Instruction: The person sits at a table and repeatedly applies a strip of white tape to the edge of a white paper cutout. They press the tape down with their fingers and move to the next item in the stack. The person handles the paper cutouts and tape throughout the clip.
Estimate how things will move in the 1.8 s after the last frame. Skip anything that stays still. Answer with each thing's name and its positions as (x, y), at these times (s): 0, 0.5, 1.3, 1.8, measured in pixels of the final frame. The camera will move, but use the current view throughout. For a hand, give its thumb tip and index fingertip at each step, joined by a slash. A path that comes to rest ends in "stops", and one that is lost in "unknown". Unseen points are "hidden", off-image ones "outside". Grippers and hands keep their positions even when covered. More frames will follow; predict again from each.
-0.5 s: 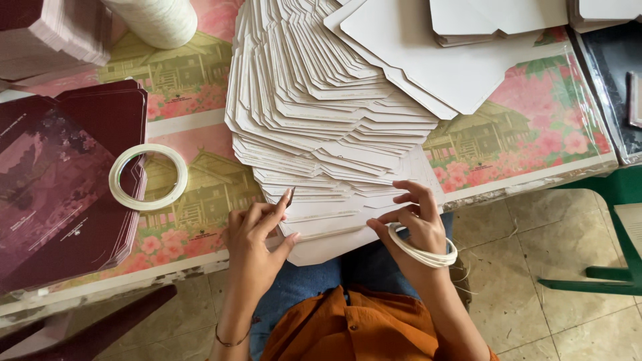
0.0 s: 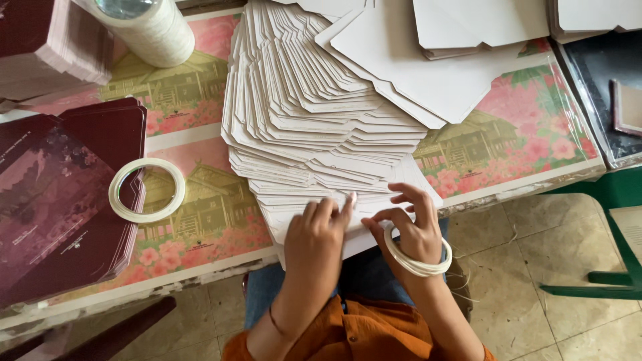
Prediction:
white tape roll: (417, 251) (410, 250) (364, 273) (360, 278)
left hand: (330, 220)/(352, 196) (325, 227)/(342, 211) (285, 244)/(280, 205) (296, 245)/(284, 203)
right hand: (366, 218)/(377, 219) (367, 213)/(363, 213) (313, 248)/(315, 244) (312, 250)/(312, 233)

